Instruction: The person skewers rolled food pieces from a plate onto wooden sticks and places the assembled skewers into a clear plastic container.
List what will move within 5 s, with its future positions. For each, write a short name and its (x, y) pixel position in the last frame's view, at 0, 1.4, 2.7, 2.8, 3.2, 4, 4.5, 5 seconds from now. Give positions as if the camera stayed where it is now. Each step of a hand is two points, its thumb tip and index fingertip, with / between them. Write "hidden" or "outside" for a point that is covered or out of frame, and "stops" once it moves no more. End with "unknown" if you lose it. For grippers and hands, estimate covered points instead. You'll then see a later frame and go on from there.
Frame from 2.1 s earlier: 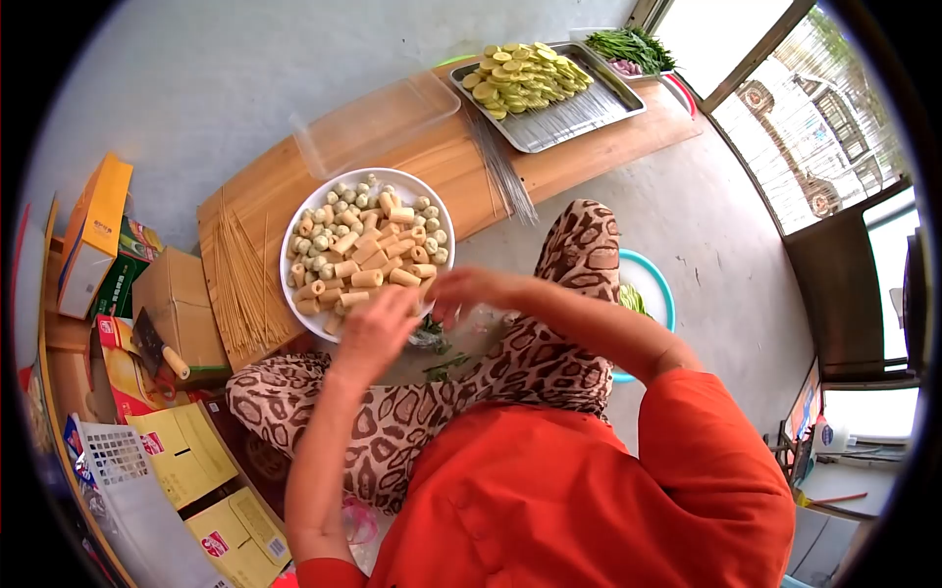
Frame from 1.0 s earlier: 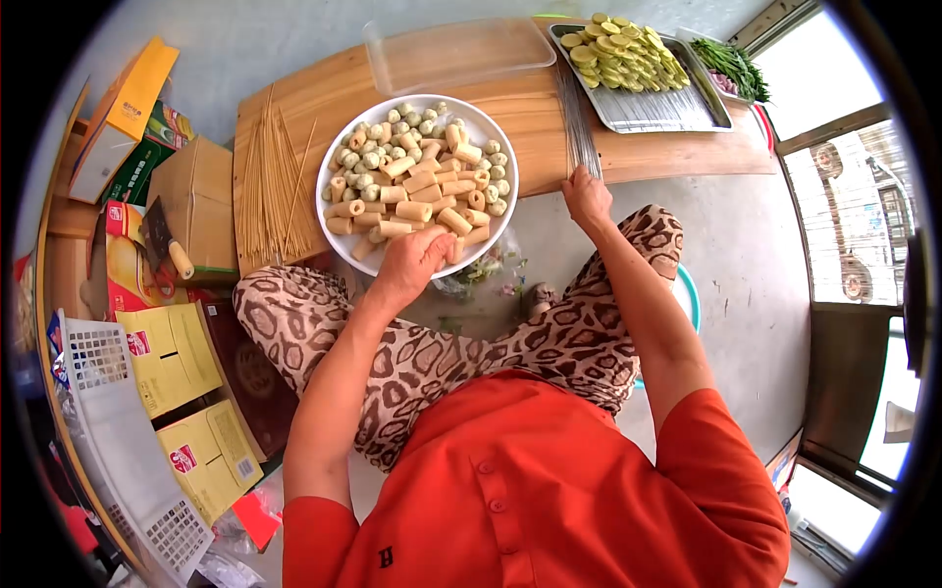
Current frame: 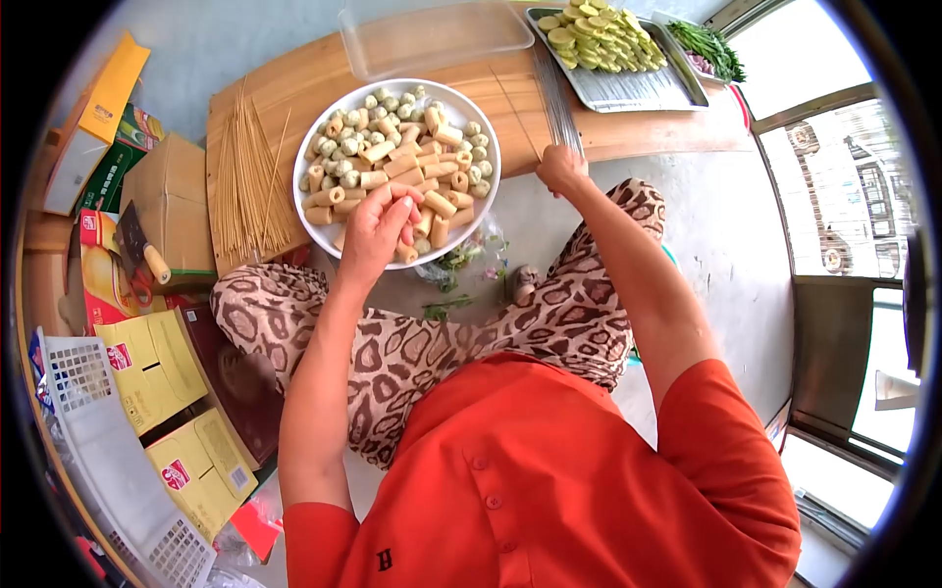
thin metal skewer: (523, 125) (385, 213) (388, 205) (389, 201) (401, 210) (425, 230) (441, 244) (487, 213)
left hand: (409, 202)/(420, 204) (370, 182)/(384, 181) (381, 182)/(394, 183) (379, 181)/(392, 181) (377, 173)/(395, 177) (348, 160)/(371, 166) (345, 158)/(370, 162) (331, 144)/(355, 144)
right hand: (547, 167)/(548, 179) (580, 216)/(575, 216) (569, 177)/(567, 181) (574, 180)/(572, 186) (547, 182)/(550, 183) (460, 232)/(454, 242) (444, 188)/(441, 204) (464, 197)/(463, 199)

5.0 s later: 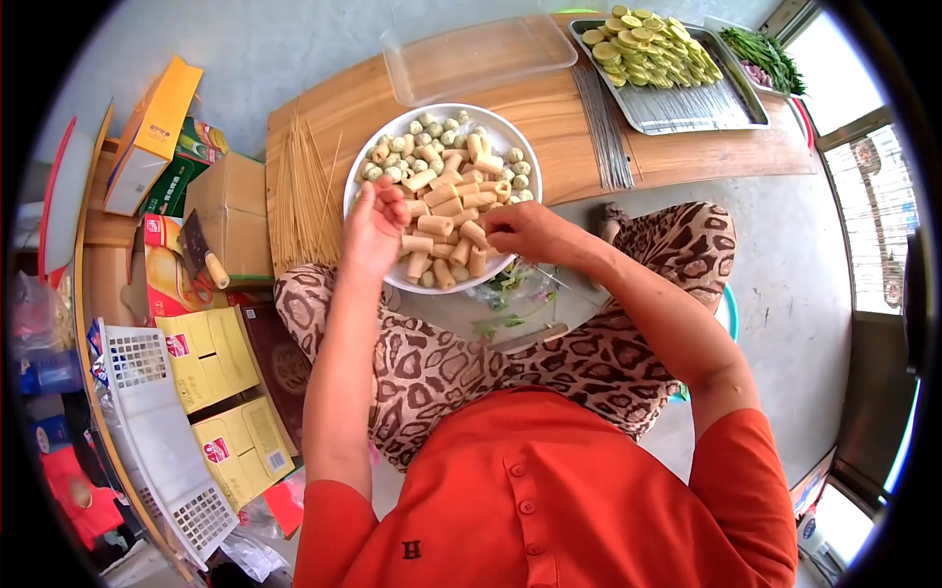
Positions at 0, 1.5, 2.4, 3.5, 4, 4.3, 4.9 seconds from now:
thin metal skewer: (515, 253) (461, 201) (458, 203) (472, 215) (489, 207) stops
beige food roll: (419, 181) (381, 163) hidden (424, 177) (452, 166) (451, 168) (447, 172)
left hand: (369, 183)/(392, 182) (363, 161)/(377, 154) unknown
right hand: (493, 237)/(493, 238) (458, 200)/(456, 210) (451, 203)/(453, 212) (448, 195)/(447, 203) (466, 177)/(467, 187) (467, 181)/(465, 189) (466, 183)/(458, 191)

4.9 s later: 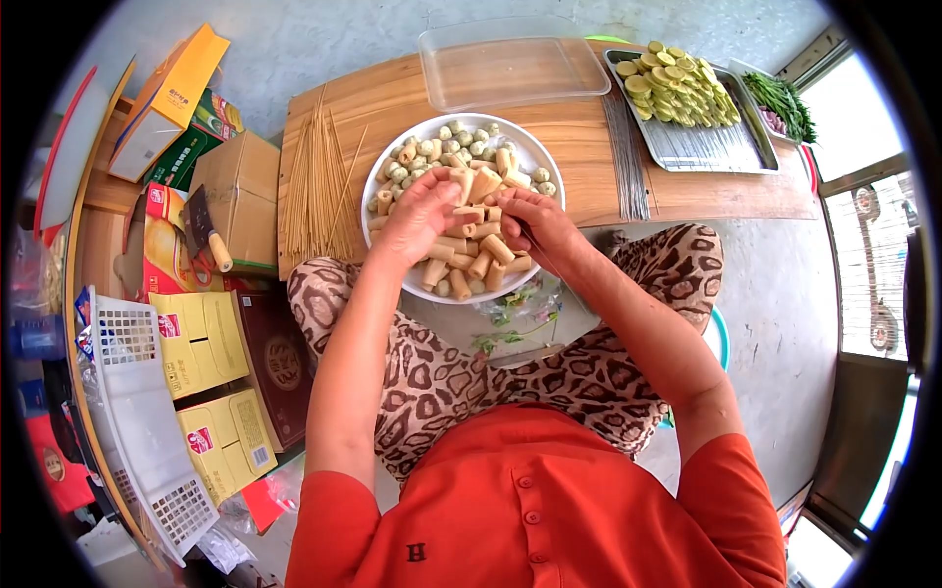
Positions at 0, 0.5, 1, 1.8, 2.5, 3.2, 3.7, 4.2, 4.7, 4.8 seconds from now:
thin metal skewer: (523, 228) (535, 219) (573, 159) hidden hidden hidden hidden hidden hidden hidden
wooden skewer: (349, 173) (349, 173) (349, 173) (349, 173) (334, 185) (566, 163) (550, 244) (512, 245) stops
beige food roll: (483, 184) (403, 169) (456, 190) (448, 188) (448, 188) (448, 188) (413, 169) (389, 163) (401, 160) (401, 160)
left hand: (453, 183)/(458, 175) (400, 164)/(400, 162) (457, 197)/(449, 192) (373, 207)/(372, 201) (338, 236)/(339, 236) (432, 222)/(430, 202) (411, 173)/(411, 165) (374, 164)/(387, 162) (385, 161)/(398, 159) (385, 161)/(398, 159)
right hand: (502, 198)/(492, 205) (520, 201)/(515, 207) (567, 163)/(564, 149) (582, 169)/(565, 163) (537, 206)/(526, 209) (548, 177)/(529, 186) (526, 206)/(503, 213) (503, 240)/(482, 249) (494, 232)/(475, 244) (494, 233)/(475, 243)

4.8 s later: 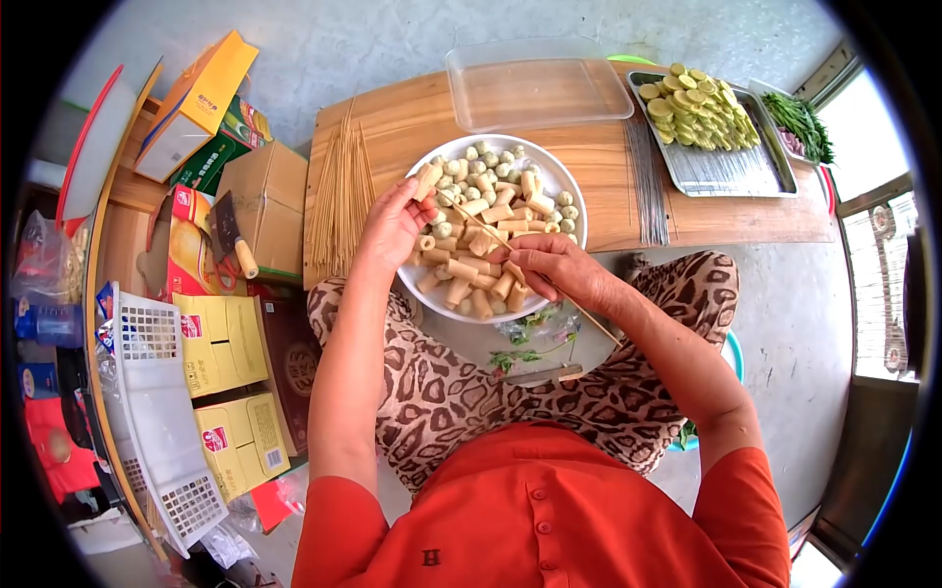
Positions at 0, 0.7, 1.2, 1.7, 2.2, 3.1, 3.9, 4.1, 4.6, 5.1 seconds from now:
wooden skewer: (530, 268) (529, 271) (520, 271) (510, 262) (513, 263) (516, 264) (536, 240) (540, 244) (540, 269) (536, 265)
beige food roll: (427, 181) (429, 182) (435, 187) (419, 179) (419, 179) (439, 183) (513, 201) (516, 206) (509, 236) (504, 232)
beige food roll: hidden hidden hidden hidden hidden hidden (471, 208) (473, 204) (427, 173) (431, 176)
left hand: (412, 182)/(424, 180) (417, 185)/(422, 186) (420, 187)/(431, 187) (404, 181)/(416, 181) (404, 181)/(415, 180) (427, 185)/(436, 183) (465, 219)/(464, 208) (466, 212)/(464, 201) (414, 176)/(424, 176) (417, 179)/(426, 179)
right hand: (515, 257)/(496, 266) (511, 257)/(493, 267) (502, 255)/(483, 267) (502, 256)/(485, 267) (504, 256)/(485, 266) (499, 250)/(482, 261) (524, 216)/(510, 232) (528, 220)/(516, 237) (528, 250)/(512, 265) (520, 247)/(504, 262)

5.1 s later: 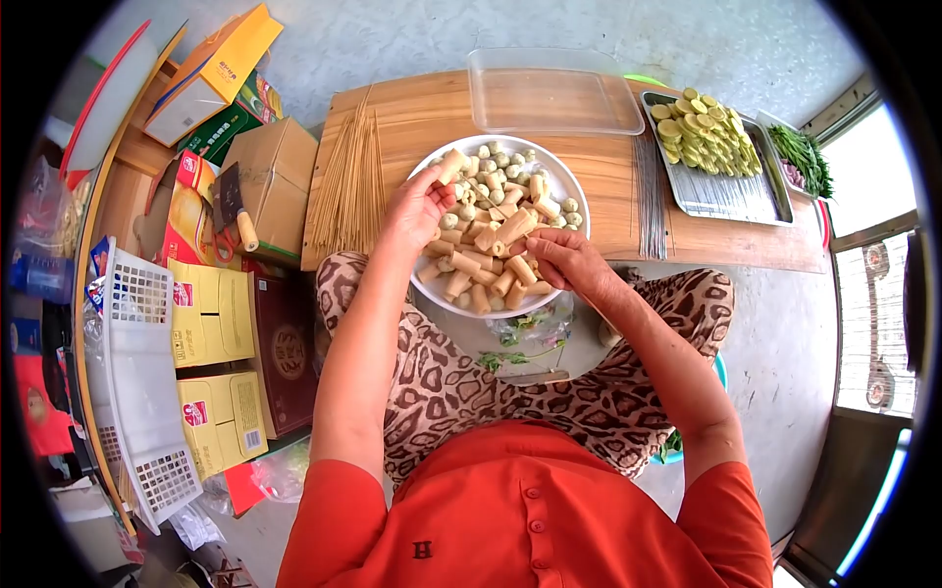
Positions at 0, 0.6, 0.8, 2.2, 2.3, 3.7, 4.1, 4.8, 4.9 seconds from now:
wooden skewer: (545, 260) (543, 260) (543, 260) (555, 244) (556, 244) (541, 261) stops
beige food roll: (517, 226) (515, 226) (515, 227) (531, 200) (531, 202) (515, 226) stops
beige food roll: (449, 166) (454, 166) (460, 168) (524, 184) (523, 185) (501, 212) stops
beige food roll: hidden hidden hidden (498, 233) (479, 199) (450, 168) (464, 170) (488, 197) (490, 195)
left hand: (436, 167)/(443, 168) (440, 168)/(446, 169) (447, 171)/(450, 169) (491, 239)/(482, 224) (484, 208)/(480, 201) (441, 170)/(450, 173) (451, 175)/(457, 177) (483, 199)/(488, 206) (483, 198)/(489, 204)
right hand: (532, 241)/(515, 255) (530, 240)/(514, 255) (530, 240)/(513, 254) (542, 214)/(526, 228) (543, 216)/(526, 231) (529, 240)/(513, 256) stops

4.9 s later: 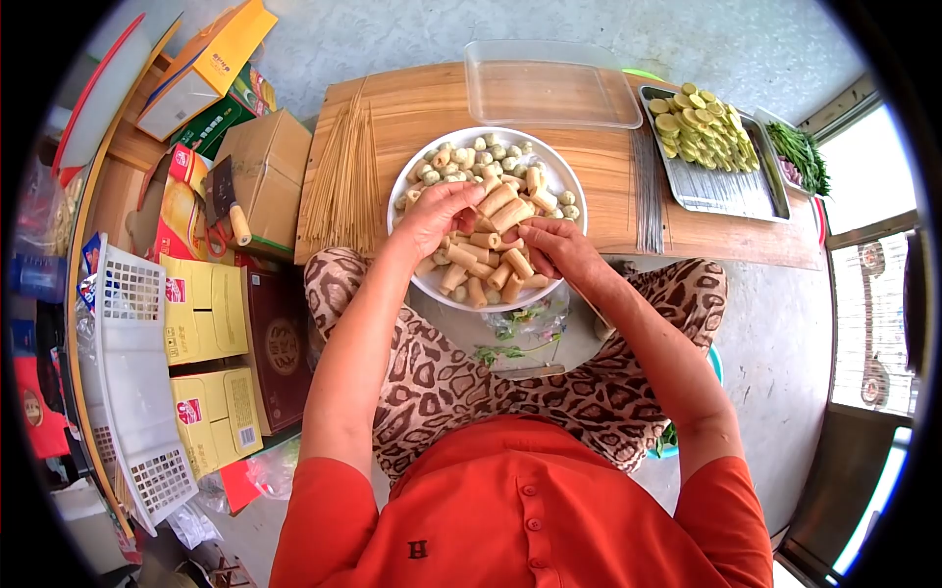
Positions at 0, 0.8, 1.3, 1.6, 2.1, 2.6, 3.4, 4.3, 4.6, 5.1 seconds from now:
wooden skewer: (539, 250) (552, 241) (532, 254) (534, 255) (533, 255) (530, 255) (522, 246) (510, 237) stops
beige food roll: (511, 215) (521, 208) (506, 224) (507, 223) (506, 223) (502, 223) (475, 195) (463, 183) (457, 180) (455, 186)
beige food roll: (496, 200) (510, 192) (489, 210) (491, 208) (490, 209) (487, 209) (462, 182) (451, 168) (445, 167) (444, 173)
beige food roll: (486, 187) (497, 180) (475, 198) (475, 197) (473, 198) (472, 197) (450, 170) (440, 158) (435, 159) (434, 165)
beige food roll: hidden (460, 199) (435, 168) (436, 168) (441, 169) (454, 173) (437, 159) (431, 150) (426, 150) (423, 155)
left hand: (479, 189)/(484, 196) (461, 203)/(462, 196) (425, 167)/(434, 170) (429, 166)/(436, 169) (433, 169)/(439, 171) (445, 174)/(449, 179) (423, 158)/(430, 161) (451, 164)/(442, 153) (446, 163)/(438, 154) (419, 155)/(429, 155)
right hand: (524, 228)/(510, 245) (536, 221)/(519, 235) (521, 237)/(505, 253) (522, 236)/(506, 252) (521, 237)/(505, 253) (518, 236)/(504, 252) (513, 234)/(505, 242) (501, 230)/(489, 235) (498, 232)/(488, 235) (497, 240)/(488, 243)

